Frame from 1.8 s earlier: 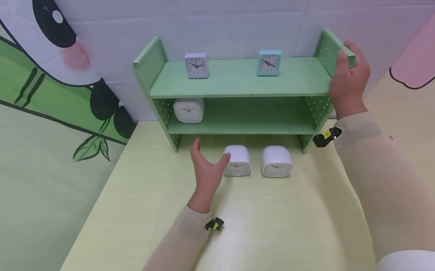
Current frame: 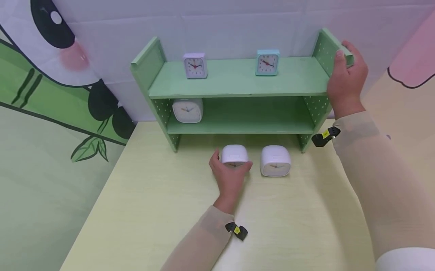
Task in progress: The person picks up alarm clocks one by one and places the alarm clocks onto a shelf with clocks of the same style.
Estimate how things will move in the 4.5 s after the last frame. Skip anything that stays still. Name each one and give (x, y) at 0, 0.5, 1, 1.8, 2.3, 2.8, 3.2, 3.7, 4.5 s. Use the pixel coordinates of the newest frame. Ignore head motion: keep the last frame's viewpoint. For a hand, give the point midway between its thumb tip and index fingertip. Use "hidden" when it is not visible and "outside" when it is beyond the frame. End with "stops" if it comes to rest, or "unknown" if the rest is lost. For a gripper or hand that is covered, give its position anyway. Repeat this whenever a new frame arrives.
white rounded alarm clock: (235, 160) (234, 159) (235, 159) (235, 155) (231, 141) (233, 123) (235, 118) (237, 111) (239, 107)
left hand: (228, 156) (229, 156) (231, 155) (230, 152) (227, 137) (229, 120) (231, 113) (233, 105) (233, 98)

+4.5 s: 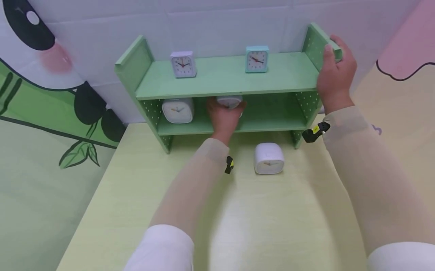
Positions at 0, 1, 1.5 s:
left hand: (224, 97) (224, 96) (212, 96)

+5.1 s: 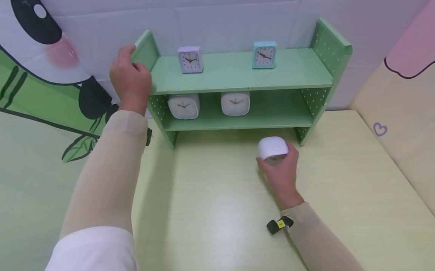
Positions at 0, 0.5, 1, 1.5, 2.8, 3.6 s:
white rounded alarm clock: (273, 152) (285, 138) (291, 126) (286, 117) (284, 102) (280, 101)
right hand: (266, 149) (280, 135) (285, 122) (280, 111) (277, 93) (273, 93)

